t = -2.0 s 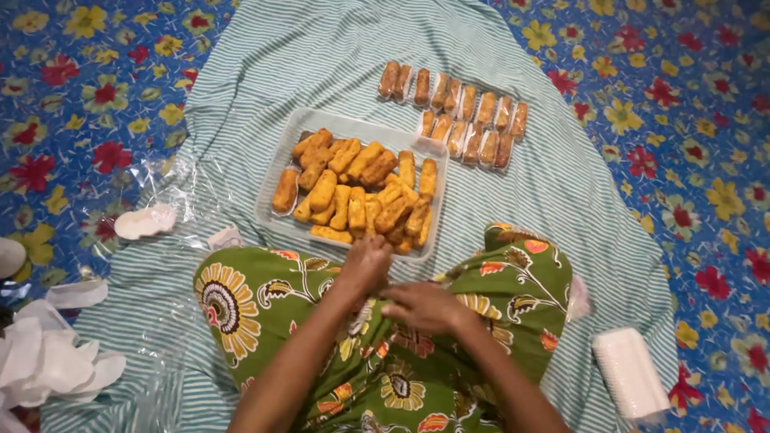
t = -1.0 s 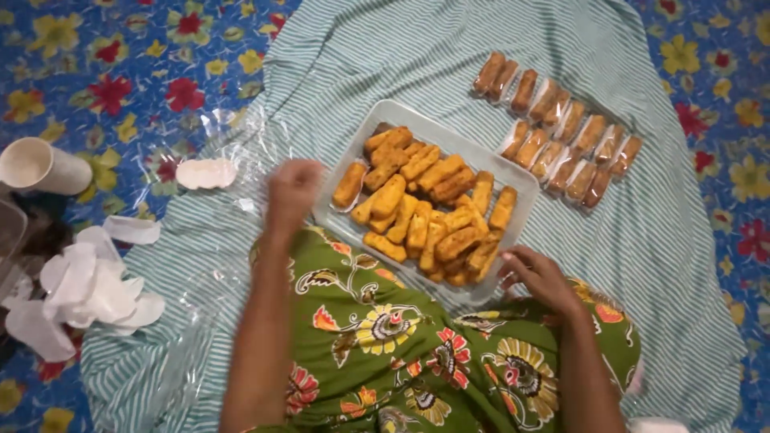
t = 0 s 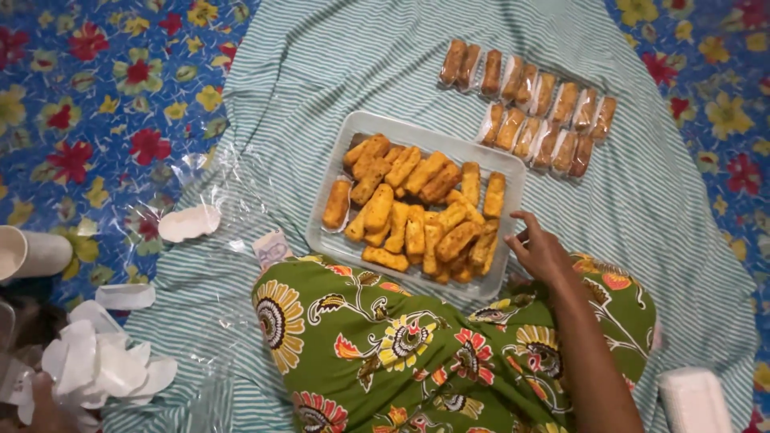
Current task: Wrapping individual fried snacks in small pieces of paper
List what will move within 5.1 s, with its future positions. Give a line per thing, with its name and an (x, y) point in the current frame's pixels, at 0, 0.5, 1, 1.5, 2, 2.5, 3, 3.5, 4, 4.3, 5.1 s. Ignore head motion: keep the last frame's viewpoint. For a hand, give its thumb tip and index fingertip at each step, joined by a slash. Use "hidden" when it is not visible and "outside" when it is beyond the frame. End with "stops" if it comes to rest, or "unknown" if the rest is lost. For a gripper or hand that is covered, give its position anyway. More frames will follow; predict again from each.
bunch of white paper liners: (99, 364) (141, 313) (214, 303) stops
single white paper liner: hidden hidden (187, 265) (203, 252) (391, 172) (490, 217) (491, 218) (498, 216) (515, 224) (518, 229) (505, 227)
left hand: (90, 420)/(47, 382) (127, 304)/(96, 305) (163, 272)/(142, 262) (199, 267)/(193, 263) (381, 198)/(380, 200) (490, 245)/(496, 241) (468, 233)/(474, 221) (431, 206)/(435, 196) (420, 213)/(420, 206) (434, 231)/(433, 223) (388, 209)/(386, 202)
right hand: (507, 242)/(510, 218) (505, 253)/(505, 231) (504, 251)/(507, 231) (512, 246)/(524, 218) (472, 245)/(464, 222) (494, 212)/(465, 206) (480, 230)/(479, 196) (492, 220)/(493, 194) (515, 217)/(512, 204) (524, 221)/(518, 208) (516, 212)/(504, 204)

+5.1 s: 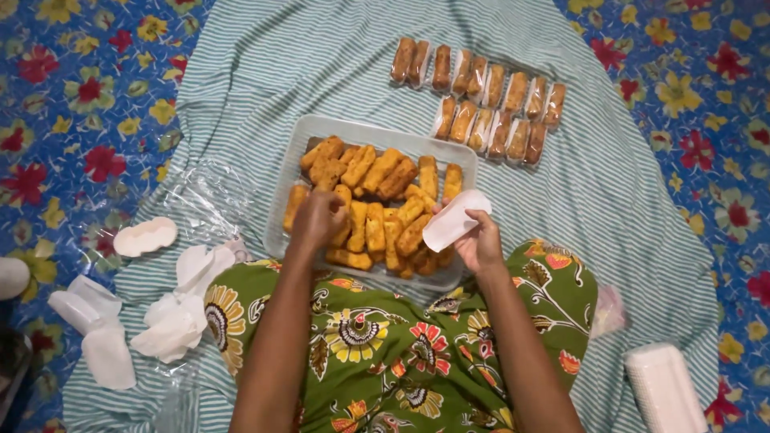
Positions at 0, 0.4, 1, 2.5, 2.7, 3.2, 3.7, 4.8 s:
single white paper liner: (456, 220) (442, 218) (439, 220) (422, 236) (419, 234) (416, 228) (422, 222) (439, 218)
golden fried snack stick: (357, 226) (358, 228) (360, 225) (400, 241) (406, 243) (410, 239) (417, 228) (437, 220)
left hand: (344, 211)/(343, 204) (368, 208)/(363, 196) (369, 220)/(360, 203) (406, 251)/(400, 216) (411, 251)/(407, 209) (415, 244)/(408, 214) (421, 235)/(414, 219) (423, 237)/(414, 220)
right hand: (463, 204)/(454, 197) (455, 204)/(441, 194) (447, 215)/(445, 194) (426, 251)/(425, 213) (420, 253)/(412, 215) (423, 246)/(412, 211) (428, 226)/(423, 201) (429, 217)/(429, 197)

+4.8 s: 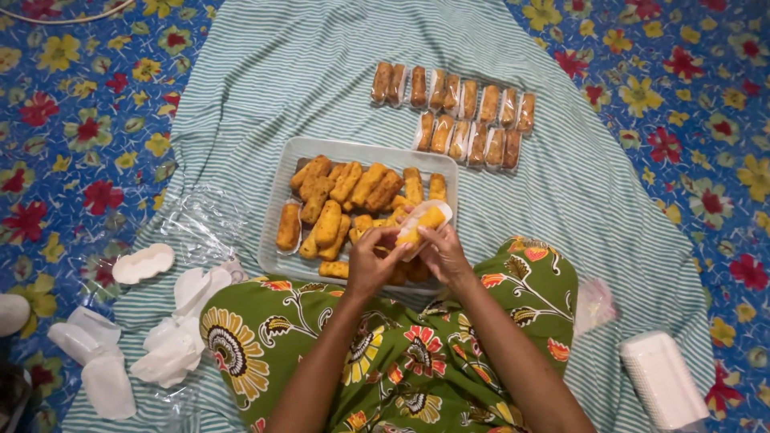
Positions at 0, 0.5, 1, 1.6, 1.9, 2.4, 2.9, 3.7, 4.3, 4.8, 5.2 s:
single white paper liner: (422, 226) (424, 224) (422, 223) (421, 223) (419, 225) (420, 227) (425, 221) (426, 220) (426, 224) (407, 253) (408, 260)
golden fried snack stick: (421, 229) (422, 226) (420, 227) (420, 228) (419, 230) (419, 232) (422, 222) (425, 220) (425, 226) (406, 253) (406, 261)
left hand: (409, 246)/(399, 230) (410, 243)/(399, 230) (410, 235)/(399, 229) (409, 232)/(400, 231) (408, 234)/(400, 233) (411, 241)/(401, 234) (411, 240)/(395, 231) (421, 254)/(415, 253) (414, 254)/(402, 241) (388, 249)/(405, 233) (393, 257)/(409, 242)
right hand: (412, 225)/(411, 207) (415, 219)/(417, 203) (413, 224)/(418, 199) (410, 220)/(410, 202) (414, 216)/(411, 203) (417, 214)/(411, 204) (443, 202)/(421, 199) (462, 205)/(426, 196) (471, 204)/(425, 196) (437, 208)/(393, 223) (429, 209)/(389, 228)

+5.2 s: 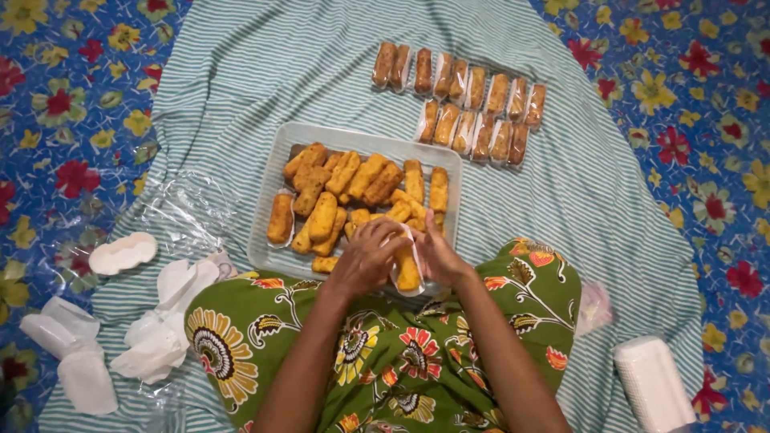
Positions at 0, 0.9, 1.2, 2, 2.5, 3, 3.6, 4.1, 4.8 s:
single white paper liner: (408, 261) (408, 254) (408, 250) (412, 239) (418, 228) stops
golden fried snack stick: (405, 262) (403, 265) (403, 258) (404, 233) (415, 225) stops
left hand: (393, 257)/(410, 243) (391, 263)/(395, 253) (391, 262)/(392, 251) (407, 240)/(396, 235) (411, 240)/(403, 227) (412, 244)/(400, 224) (411, 246)/(400, 228) (409, 251)/(406, 221) (413, 244)/(406, 216)
right hand: (433, 209)/(388, 225) (404, 234)/(392, 229) (414, 229)/(402, 229) (428, 217)/(405, 218) (412, 218)/(416, 202) (407, 223)/(414, 204) (409, 226)/(417, 208) (406, 230)/(413, 210) (418, 215)/(419, 205)

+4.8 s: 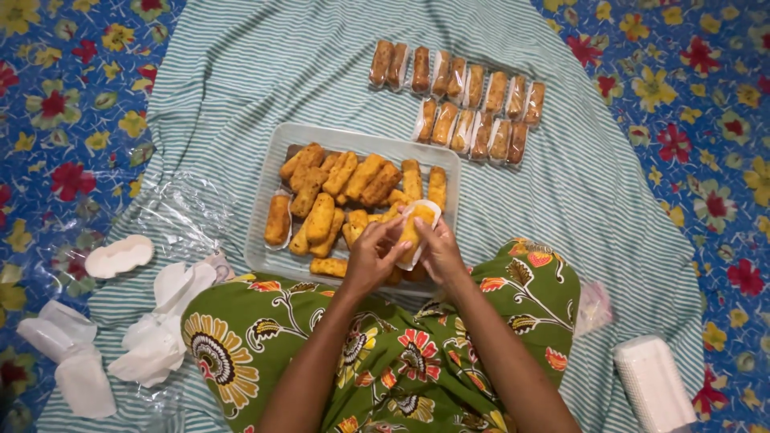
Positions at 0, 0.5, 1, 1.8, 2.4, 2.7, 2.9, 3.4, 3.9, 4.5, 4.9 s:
golden fried snack stick: (414, 232) (414, 236) (416, 232) (405, 240) (417, 232) (422, 229) (423, 227) (423, 222) (427, 222) (426, 229) (419, 232)
left hand: (410, 246)/(404, 217) (413, 254)/(400, 223) (410, 252)/(404, 233) (388, 235)/(401, 219) (411, 255)/(410, 247) (413, 260)/(413, 246) (415, 258)/(413, 244) (416, 250)/(413, 238) (418, 253)/(414, 237) (414, 256)/(415, 245) (409, 251)/(407, 237)
right hand: (416, 216)/(416, 206) (406, 236)/(416, 214) (407, 229)/(418, 210) (397, 239)/(404, 214) (408, 228)/(418, 209) (410, 225)/(420, 206) (413, 225)/(422, 205) (416, 219)/(422, 199) (418, 217)/(427, 199) (419, 223)/(427, 204) (413, 227)/(421, 208)

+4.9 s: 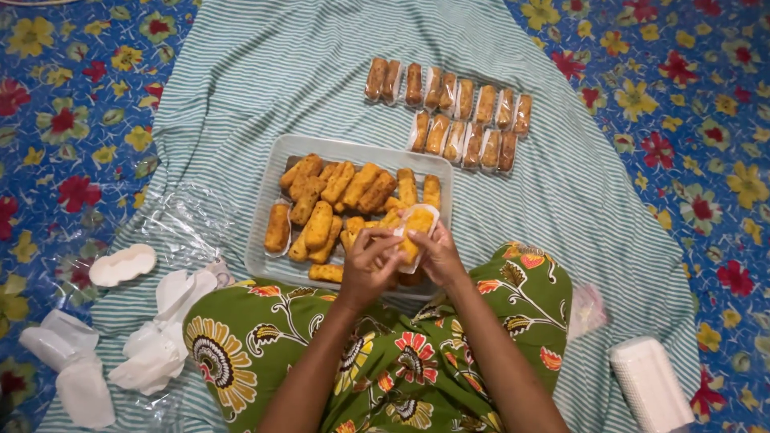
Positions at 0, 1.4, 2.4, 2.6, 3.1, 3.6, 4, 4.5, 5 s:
single white paper liner: (414, 235) (399, 251) (401, 243) (403, 240) (406, 238) (411, 235) stops
golden fried snack stick: (414, 235) (399, 251) (401, 243) (403, 240) (405, 238) (409, 236) stops
left hand: (404, 253)/(402, 239) (378, 232)/(376, 221) (377, 236)/(382, 218) (381, 236)/(377, 227) (388, 245)/(387, 240) (406, 255)/(392, 242) (418, 263)/(392, 227) (409, 253)/(396, 226) (411, 254)/(399, 231)
right hand: (407, 231)/(415, 213) (392, 252)/(395, 226) (393, 240)/(396, 218) (395, 236)/(401, 214) (396, 233)/(401, 213) (401, 234)/(408, 216) (401, 231)/(407, 212) (433, 204)/(403, 207) (434, 207)/(404, 207)

